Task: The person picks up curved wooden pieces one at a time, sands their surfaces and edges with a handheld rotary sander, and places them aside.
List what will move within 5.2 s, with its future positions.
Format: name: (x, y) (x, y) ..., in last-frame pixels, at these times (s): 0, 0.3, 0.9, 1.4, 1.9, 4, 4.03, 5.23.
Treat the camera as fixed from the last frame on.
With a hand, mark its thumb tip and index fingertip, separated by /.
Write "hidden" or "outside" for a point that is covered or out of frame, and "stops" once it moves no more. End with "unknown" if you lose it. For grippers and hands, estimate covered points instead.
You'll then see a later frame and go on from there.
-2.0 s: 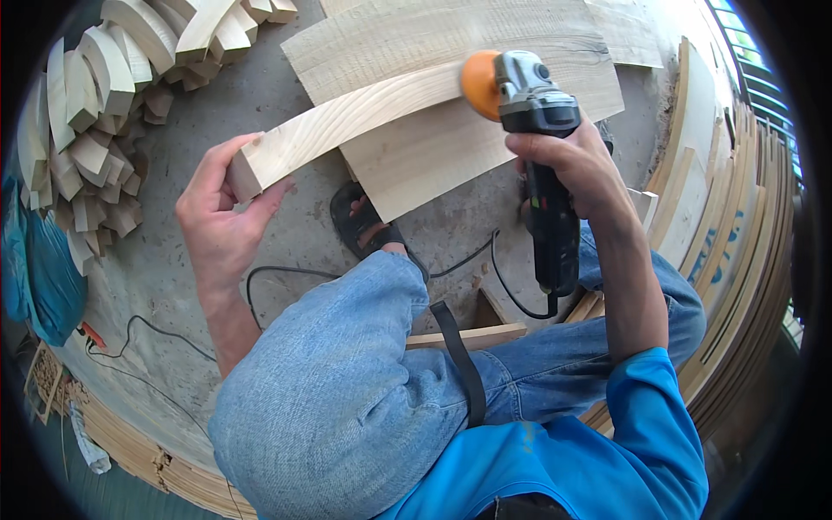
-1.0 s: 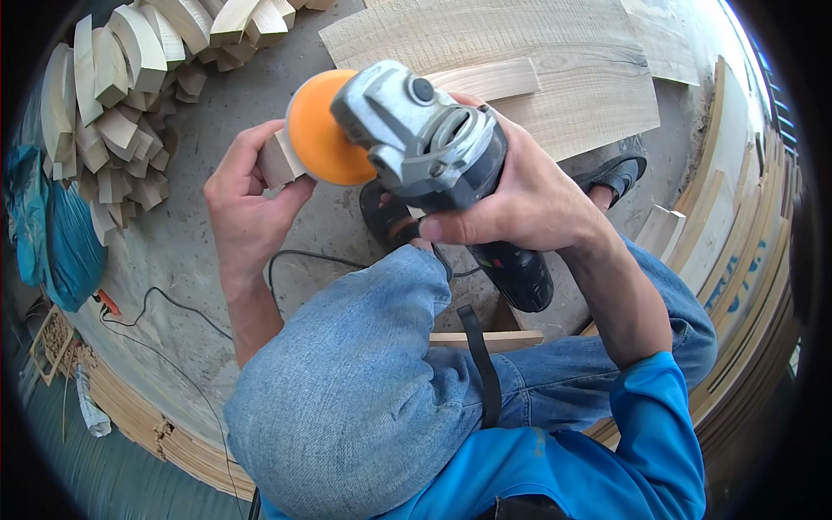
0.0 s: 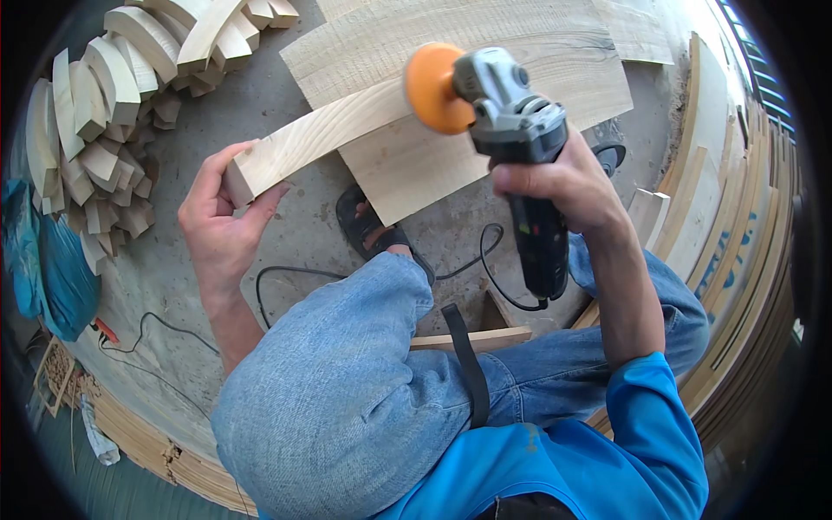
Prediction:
rotary sander with orange disc: (520, 149) (409, 172) (457, 146) (593, 143) (725, 314) (755, 408) (753, 411) (710, 385)
curved wooden piece: (354, 114) (396, 89) (326, 132) (371, 108) (362, 75) (692, 254) (691, 253) (648, 250)
left hand: (281, 187)/(257, 144) (281, 186)/(257, 142) (289, 192)/(261, 146) (288, 184)/(261, 147) (261, 123)/(262, 112) (687, 263)/(671, 247) (685, 265)/(670, 250) (633, 280)/(629, 248)
right hand: (501, 181)/(496, 128) (406, 245)/(381, 126) (436, 187)/(435, 117) (568, 120)/(572, 115) (770, 303)/(754, 275) unknown

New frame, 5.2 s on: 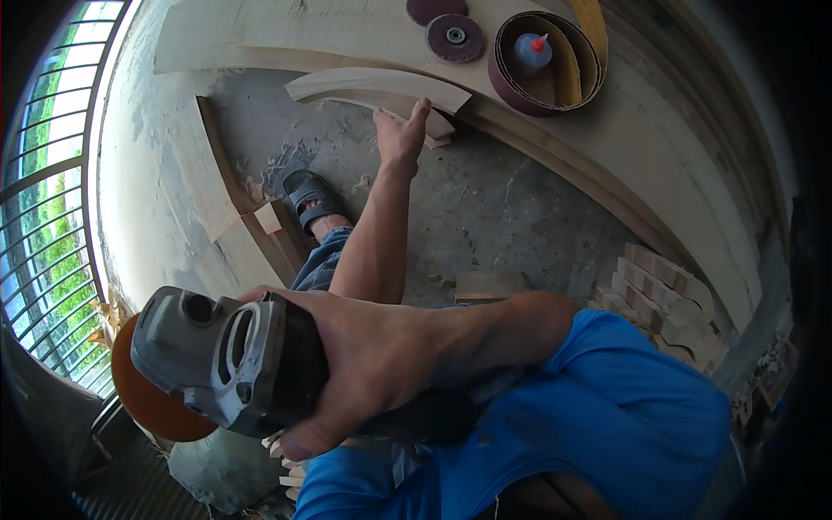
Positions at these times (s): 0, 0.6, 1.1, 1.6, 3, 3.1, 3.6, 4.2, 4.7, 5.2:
rotary sander with orange disc: (279, 367) (280, 258) (285, 253) (300, 280) (306, 154) (297, 145) (264, 188) (308, 400) (324, 411) (322, 408)
curved wooden piece: hidden hidden hidden hidden (298, 465) (298, 464) (307, 418) (319, 410) (304, 411) (301, 415)
left hand: (425, 99)/(395, 102) (383, 66)/(337, 100) (376, 74)/(362, 89) (379, 83)/(366, 111) (312, 443)/(322, 449) (315, 442)/(324, 450) (334, 428)/(330, 417) (351, 403)/(336, 405) (355, 412)/(335, 414) (352, 413)/(334, 416)
right hand: (303, 460)/(223, 343) (265, 360)/(232, 244) (272, 343)/(239, 244) (304, 374)/(263, 302) (208, 127)/(207, 92) (200, 116)/(196, 97) (165, 191)/(182, 180) (326, 414)/(304, 392) (341, 426)/(320, 403) (338, 425)/(317, 398)

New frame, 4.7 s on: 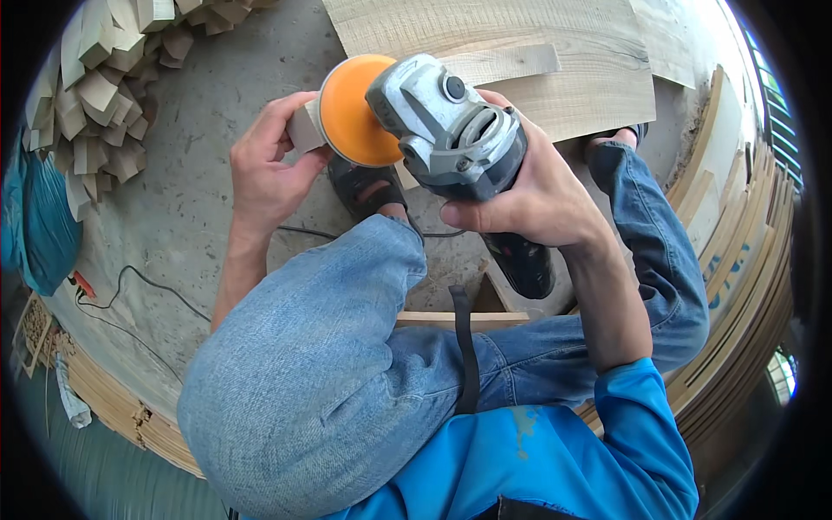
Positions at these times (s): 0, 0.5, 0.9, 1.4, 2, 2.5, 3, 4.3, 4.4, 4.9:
rotary sander with orange disc: (465, 153) (470, 145) (549, 141) (597, 146) (451, 151) (534, 125) (615, 135) (580, 140) (600, 141) (527, 146)
curved wooden piece: (449, 70) (457, 67) (420, 83) (418, 80) (450, 70) (408, 89) (431, 81) (423, 82) (425, 80) (382, 98)
right hand: (449, 218)/(443, 112) (450, 210)/(444, 99) (522, 160)/(538, 98) (572, 148)/(579, 116) (439, 224)/(426, 98) (506, 152)/(515, 101) (592, 113)/(603, 104) (554, 143)/(567, 106) (571, 130)/(583, 109) (512, 193)/(500, 101)

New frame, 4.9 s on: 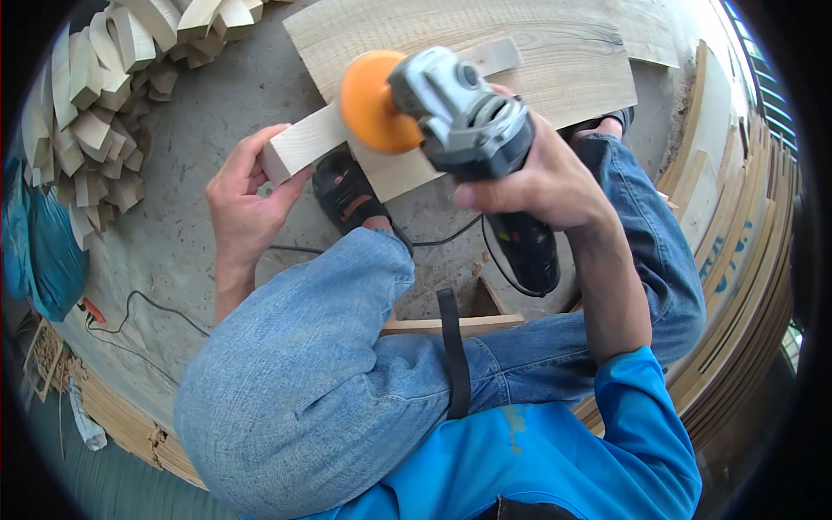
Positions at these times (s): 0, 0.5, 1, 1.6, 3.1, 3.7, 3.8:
rotary sander with orange disc: (481, 149) (413, 162) (525, 130) (502, 140) (520, 134) (445, 141) (459, 141)
curved wooden piece: (345, 120) (407, 83) (383, 101) (366, 109) (376, 102) (330, 132) (335, 130)
right hand: (465, 198)/(453, 108) (401, 232)/(385, 120) (496, 151)/(505, 103) (485, 180)/(479, 101) (497, 167)/(495, 106) (422, 195)/(419, 105) (431, 189)/(430, 105)

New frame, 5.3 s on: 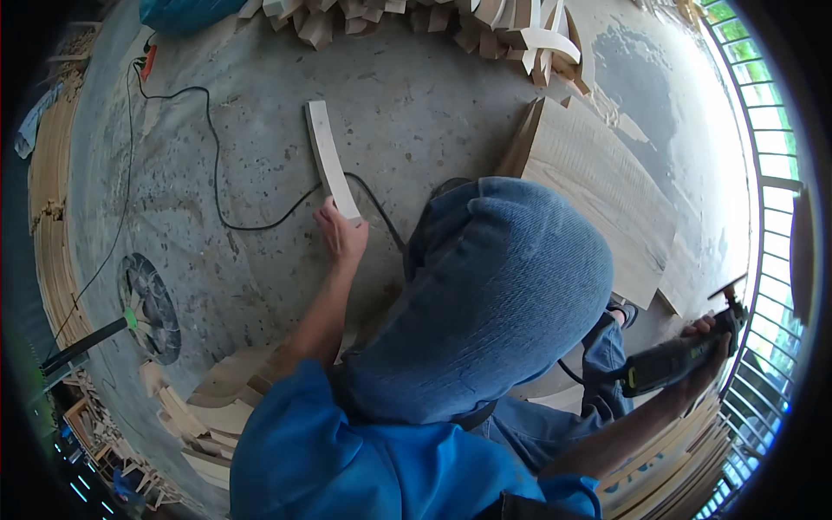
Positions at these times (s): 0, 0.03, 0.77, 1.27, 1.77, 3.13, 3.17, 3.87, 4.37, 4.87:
rotary sander with orange disc: (686, 354) (691, 360) (682, 390) (652, 390) (667, 396) (690, 414) (689, 415) (672, 438) (665, 445) (662, 449)
curved wooden piece: (330, 161) (331, 161) (260, 266) (276, 250) (323, 76) (615, 496) (613, 493) (600, 462) stops
left hand: (361, 218)/(332, 196) (364, 218)/(334, 195) (299, 263)/(295, 268) (289, 260)/(299, 257) (254, 176)/(264, 169) (617, 392)/(622, 413) (615, 392)/(619, 413) (616, 395)/(611, 414) (588, 396)/(590, 410) (589, 396)/(590, 411)
right hand: (726, 337)/(714, 320) (730, 346)/(719, 329) (713, 393)/(714, 366) (699, 395)/(692, 377) (699, 397)/(691, 377) (698, 439)/(705, 396) (697, 439)/(703, 397) (682, 456)/(683, 427) (676, 459)/(678, 437) (674, 462)/(675, 442)

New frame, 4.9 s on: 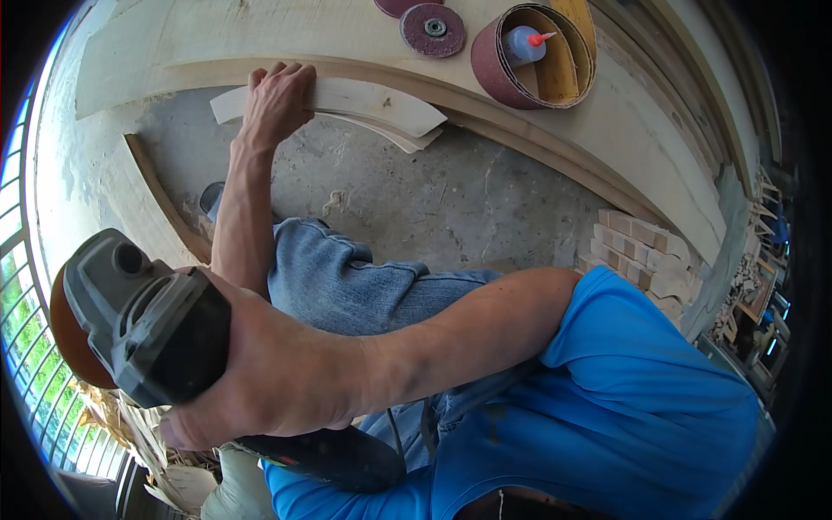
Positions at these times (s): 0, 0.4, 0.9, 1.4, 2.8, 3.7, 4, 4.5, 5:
rotary sander with orange disc: (189, 351) (187, 365) (216, 430) (302, 457) (301, 436) (353, 449) (338, 428) (302, 397) (335, 438)
curved wooden piece: (335, 95) (326, 100) (309, 135) hidden hidden hidden hidden hidden hidden
curved wooden piece: hidden hidden hidden (288, 442) (328, 400) (319, 400) (348, 412) (330, 403) (349, 415)
left hand: (309, 114)/(312, 81) (295, 122)/(306, 66) (281, 330)/(233, 312) (342, 457)/(331, 459) (366, 435)/(354, 433) (375, 438)/(356, 444) stops
right hand: (177, 438)/(151, 355) (184, 452)/(153, 380) (213, 497)/(179, 431) (227, 465)/(229, 448) (319, 452)/(294, 413) (375, 458)/(342, 443) (360, 442)/(326, 417) (311, 406)/(298, 390) (354, 450)/(326, 428)

